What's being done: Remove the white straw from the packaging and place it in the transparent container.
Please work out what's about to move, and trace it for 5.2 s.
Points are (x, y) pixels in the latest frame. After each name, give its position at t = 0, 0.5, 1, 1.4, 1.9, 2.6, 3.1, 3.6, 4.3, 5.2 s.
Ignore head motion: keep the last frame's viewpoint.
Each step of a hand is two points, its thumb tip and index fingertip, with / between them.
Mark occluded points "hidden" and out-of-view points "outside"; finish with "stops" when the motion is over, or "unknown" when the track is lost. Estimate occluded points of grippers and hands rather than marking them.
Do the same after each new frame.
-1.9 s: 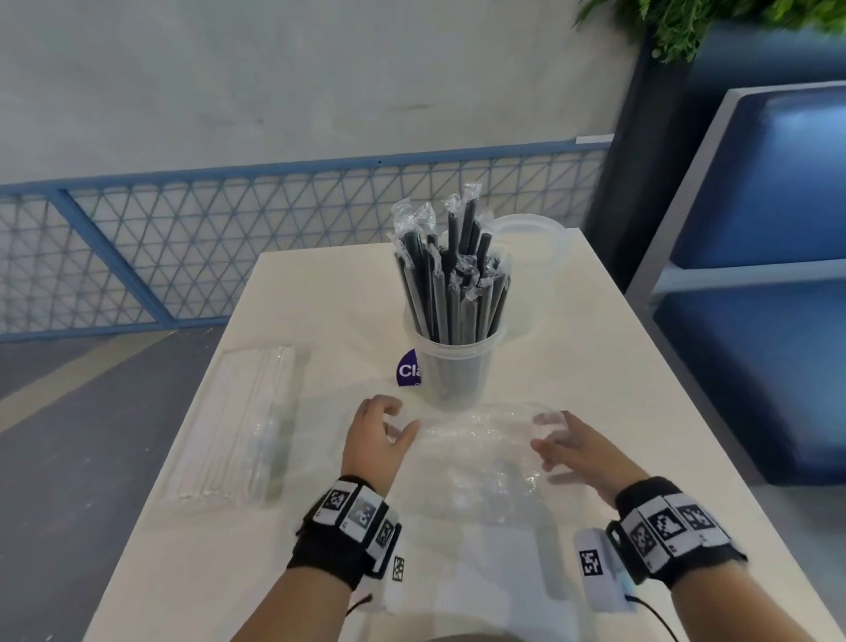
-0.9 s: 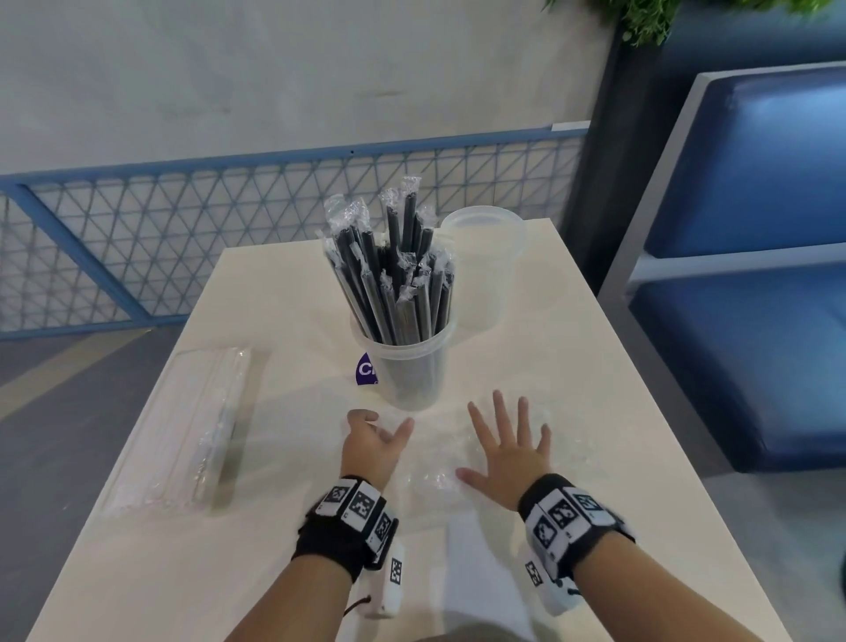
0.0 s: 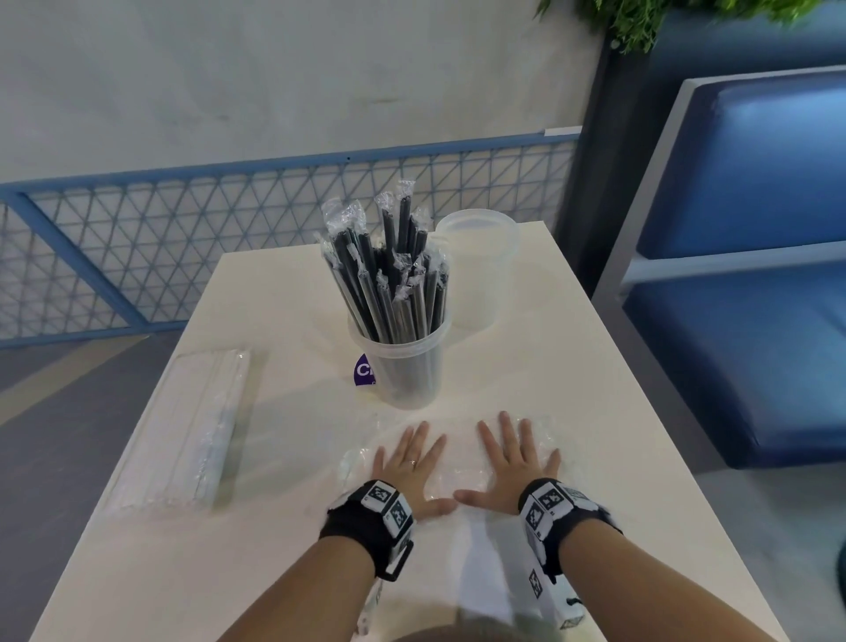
empty clear plastic bag: (457, 466) (464, 471) (420, 458) stops
bunch of wrapped black straws: (393, 289) (393, 289) (393, 289) (385, 277) (385, 263) (392, 298) (386, 292) (384, 300) stops
wide transparent plastic container: (476, 267) (476, 267) (476, 267) (476, 267) (476, 267) (476, 267) (476, 267) (476, 267) hidden (498, 330)
left hand: (454, 505)/(442, 435) (443, 515)/(407, 421) (393, 373)/(324, 315) (386, 333)/(371, 266) (395, 283)/(382, 230) (399, 305)/(372, 216) (393, 321)/(381, 247) unknown
right hand: (454, 498)/(483, 426) (488, 510)/(535, 420) (431, 413)/(471, 324) (355, 325)/(421, 217) (372, 252)/(395, 222) (379, 273)/(403, 216) (356, 286)/(389, 219) unknown

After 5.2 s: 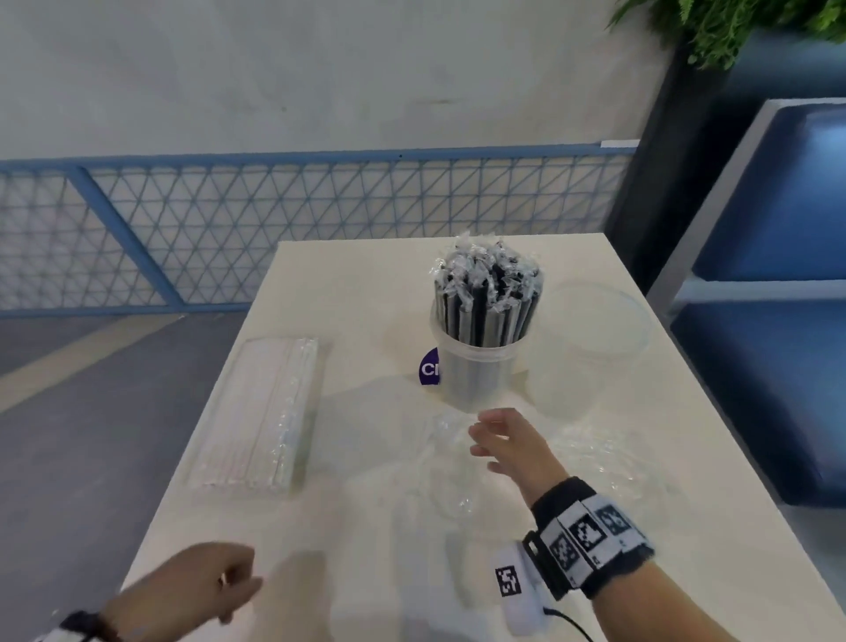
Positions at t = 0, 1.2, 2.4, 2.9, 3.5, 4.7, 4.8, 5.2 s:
plastic pack of white straws: (260, 412) (322, 344) (580, 411) (512, 430) (495, 429) (489, 426) (493, 429) (499, 434)

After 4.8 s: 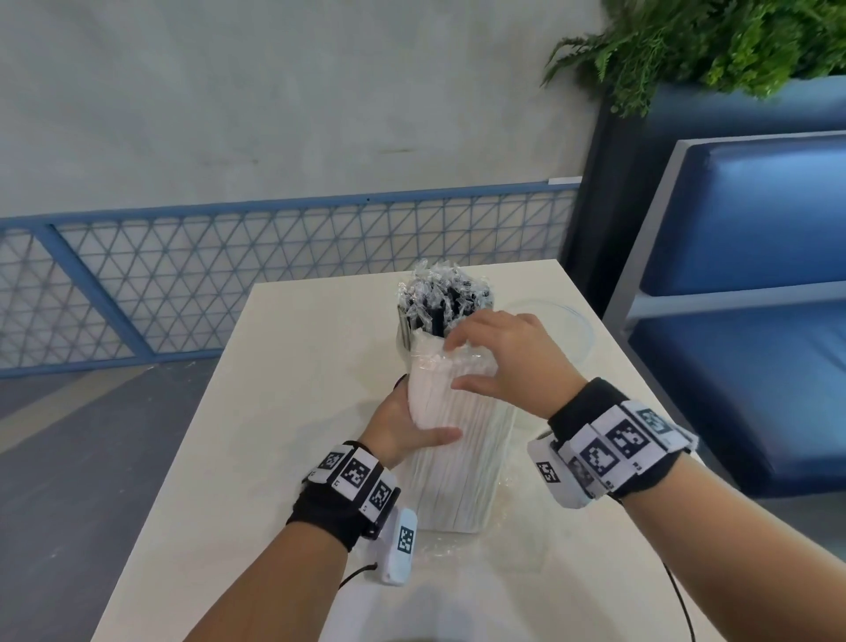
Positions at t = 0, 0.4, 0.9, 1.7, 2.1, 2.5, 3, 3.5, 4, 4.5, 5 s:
plastic pack of white straws: (457, 434) (462, 437) (459, 432) (453, 432) (452, 436) (459, 455) (456, 428) (443, 426) stops
bundle of wrapped white straws: hidden hidden hidden hidden hidden hidden (470, 382) (463, 348) (468, 348) (484, 324) (484, 323)
left hand: (465, 432)/(440, 377) (466, 447)/(448, 385) (464, 440)/(440, 383) (460, 432)/(432, 378) (465, 439)/(432, 377) (476, 446)/(438, 380) (466, 427)/(430, 370) (460, 420)/(421, 367) (466, 428)/(422, 368) stops
right hand: (450, 379)/(451, 348) (473, 295)/(494, 294) (454, 342)/(454, 338) (460, 379)/(446, 348) (462, 374)/(436, 355) (466, 376)/(451, 367) (456, 343)/(457, 342) (454, 348)/(486, 309) (433, 334)/(468, 310) (465, 283)/(477, 276) (464, 298)/(484, 278)

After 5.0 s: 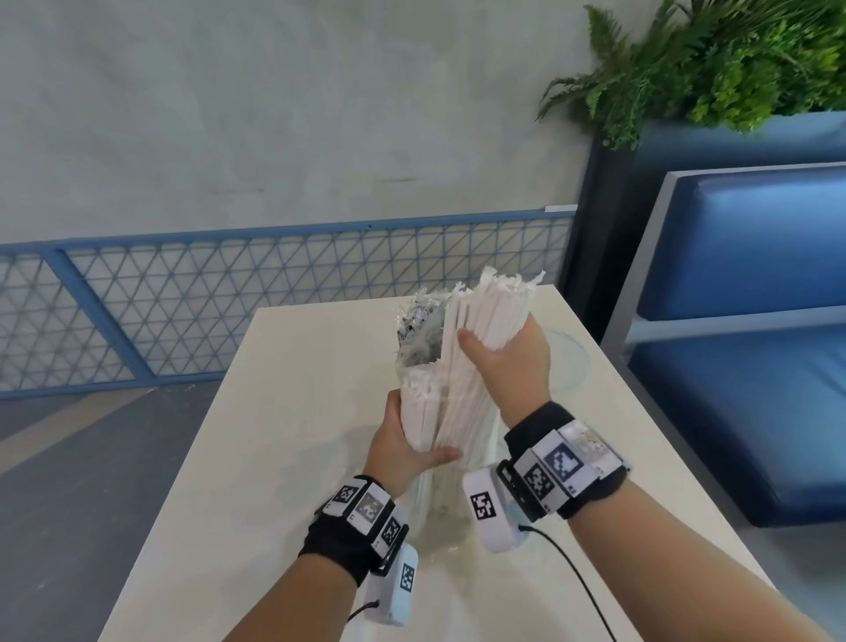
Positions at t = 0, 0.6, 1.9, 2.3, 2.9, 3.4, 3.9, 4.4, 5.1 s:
plastic pack of white straws: (436, 453) (441, 452) (448, 445) (451, 446) (446, 449) (451, 447) (457, 442) (462, 442) (467, 456)
bundle of wrapped white straws: (481, 351) (508, 316) (564, 273) (548, 288) (576, 265) (684, 182) (572, 296) (549, 358) (549, 358)
left hand: (462, 454)/(422, 396) (460, 436)/(418, 392) (462, 424)/(420, 387) (461, 427)/(423, 389) (453, 423)/(414, 388) (454, 422)/(417, 388) (461, 425)/(425, 387) (467, 428)/(431, 384) (478, 457)/(447, 400)
right hand: (461, 327)/(481, 308) (454, 330)/(478, 300) (509, 270)/(515, 270) (490, 284)/(504, 279) (513, 273)/(521, 274) (601, 200)/(637, 191) (521, 313)/(540, 305) (491, 308)/(493, 301) (443, 412)/(430, 392)

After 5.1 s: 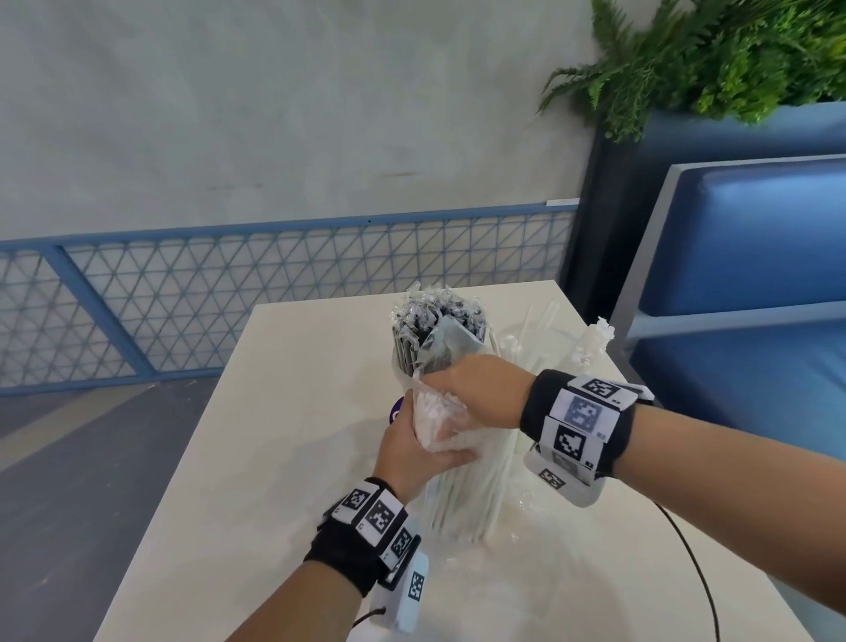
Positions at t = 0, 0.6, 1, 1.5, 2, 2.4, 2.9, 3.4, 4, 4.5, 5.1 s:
plastic pack of white straws: (463, 457) (463, 450) (448, 460) (447, 457) (453, 457) (452, 457) (452, 451) (459, 437) stops
bundle of wrapped white straws: (446, 417) (461, 364) (449, 371) (450, 370) (477, 318) (513, 292) (635, 230) (548, 323) (557, 325) (546, 347) (545, 344)
left hand: (474, 458)/(443, 400) (462, 437)/(438, 403) (468, 434)/(431, 383) (464, 423)/(440, 379) (457, 415)/(440, 377) (437, 414)/(431, 399) (432, 410)/(427, 399) (445, 402)/(437, 388) (458, 407)/(438, 388) (448, 409)/(435, 383) (449, 409)/(436, 380)
right hand: (438, 413)/(426, 392) (457, 335)/(446, 294) (420, 362)/(458, 328) (428, 346)/(437, 334) (440, 324)/(452, 304) (482, 283)/(488, 286) (589, 229)/(608, 224) (520, 304)/(543, 292) (550, 282)/(548, 269) (529, 333)/(582, 296) (514, 340)/(603, 298)

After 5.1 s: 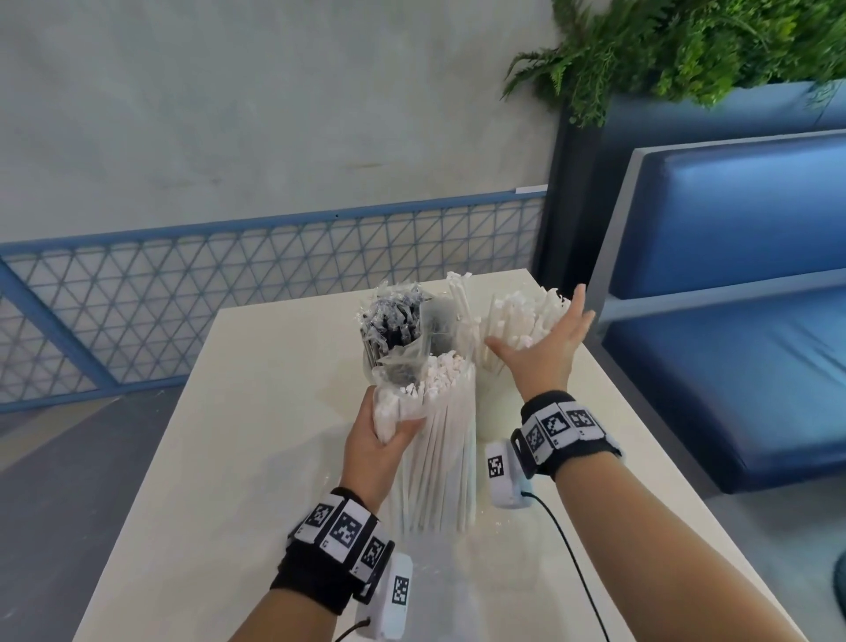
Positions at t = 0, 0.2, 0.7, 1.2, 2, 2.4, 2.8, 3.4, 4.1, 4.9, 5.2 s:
plastic pack of white straws: (432, 442) (432, 441) (429, 443) (421, 437) (427, 442) (422, 445) (420, 444) (418, 452) (421, 449) (413, 444) (413, 446)
bundle of wrapped white straws: (518, 338) (507, 337) (494, 342) stops
bundle of wrapped white straws: hidden hidden hidden hidden hidden hidden hidden hidden (438, 426) (442, 377) (444, 376)
left hand: (423, 413)/(407, 384) (424, 410)/(407, 380) (426, 419)/(409, 387) (442, 439)/(387, 360) (455, 443)/(418, 381) (443, 442)/(411, 384) (435, 443)/(412, 385) (427, 444)/(410, 393) (426, 446)/(411, 398) (427, 432)/(410, 390) (430, 433)/(411, 387)
right hand: (487, 336)/(573, 288) (490, 330)/(517, 308) (473, 345)/(492, 315) (447, 394)/(436, 351) (435, 410)/(444, 365) (449, 419)/(445, 388) (419, 412)/(423, 366) (407, 417)/(418, 384) (413, 433)/(431, 390) (411, 398)/(438, 352) (410, 391)/(425, 366)

